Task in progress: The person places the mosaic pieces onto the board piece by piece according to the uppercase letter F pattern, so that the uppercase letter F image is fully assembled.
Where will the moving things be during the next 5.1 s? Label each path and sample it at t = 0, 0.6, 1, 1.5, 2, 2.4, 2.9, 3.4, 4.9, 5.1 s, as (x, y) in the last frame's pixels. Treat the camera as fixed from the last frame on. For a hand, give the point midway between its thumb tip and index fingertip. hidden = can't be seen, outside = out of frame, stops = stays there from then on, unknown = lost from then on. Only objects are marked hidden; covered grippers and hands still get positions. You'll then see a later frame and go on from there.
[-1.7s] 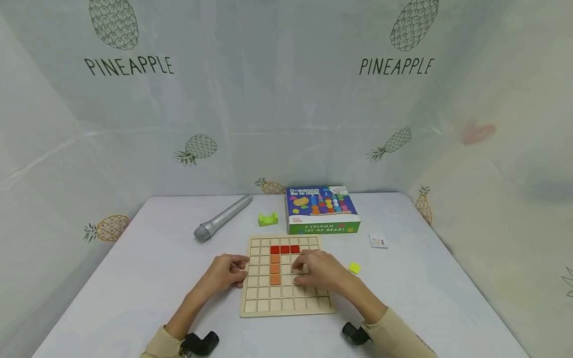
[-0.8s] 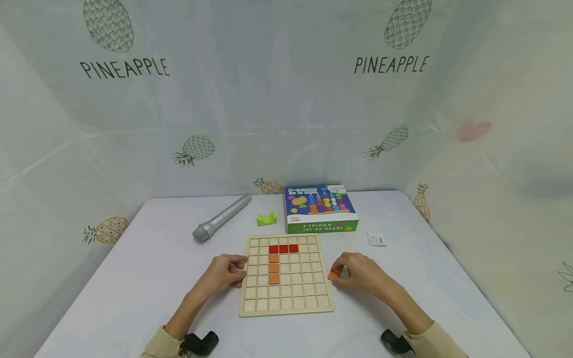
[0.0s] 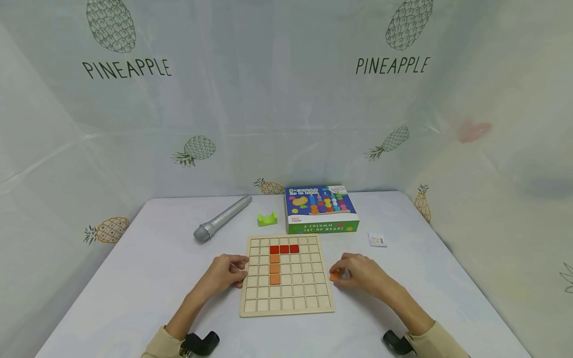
orange square mosaic tile: (335, 276) (337, 278) (337, 278) (329, 276) (305, 282) (284, 287) (275, 291) stops
right hand: (335, 283) (337, 284) (339, 284) (330, 282) (304, 288) (282, 293) (274, 297) (274, 297) (349, 270) (356, 270)

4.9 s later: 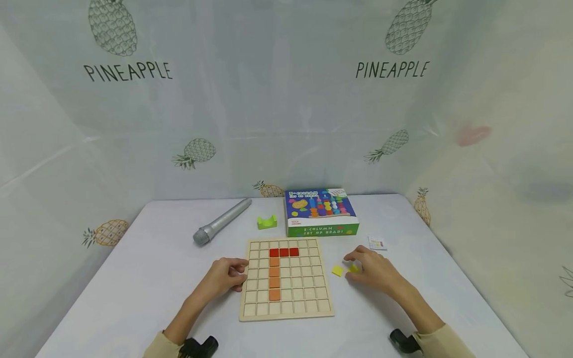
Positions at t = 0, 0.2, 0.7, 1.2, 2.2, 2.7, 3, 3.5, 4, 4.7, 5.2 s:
yellow square mosaic tile: (354, 268) (354, 268) (354, 268) (354, 268) (333, 266) (302, 268) (289, 270) stops
right hand: (349, 273) (356, 273) (361, 276) (361, 276) (339, 272) (306, 273) (293, 275) (289, 276) (293, 274) (337, 273) (343, 274)

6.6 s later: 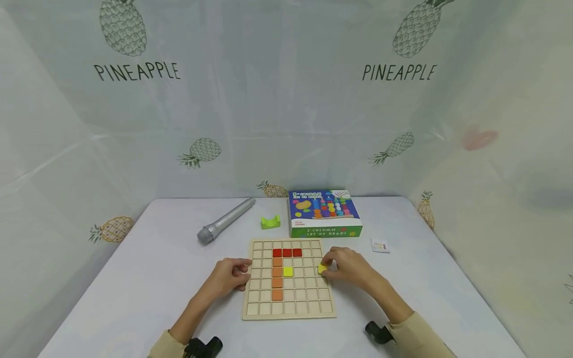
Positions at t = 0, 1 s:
yellow square mosaic tile: (322, 268) (298, 271)
right hand: (324, 275) (300, 276)

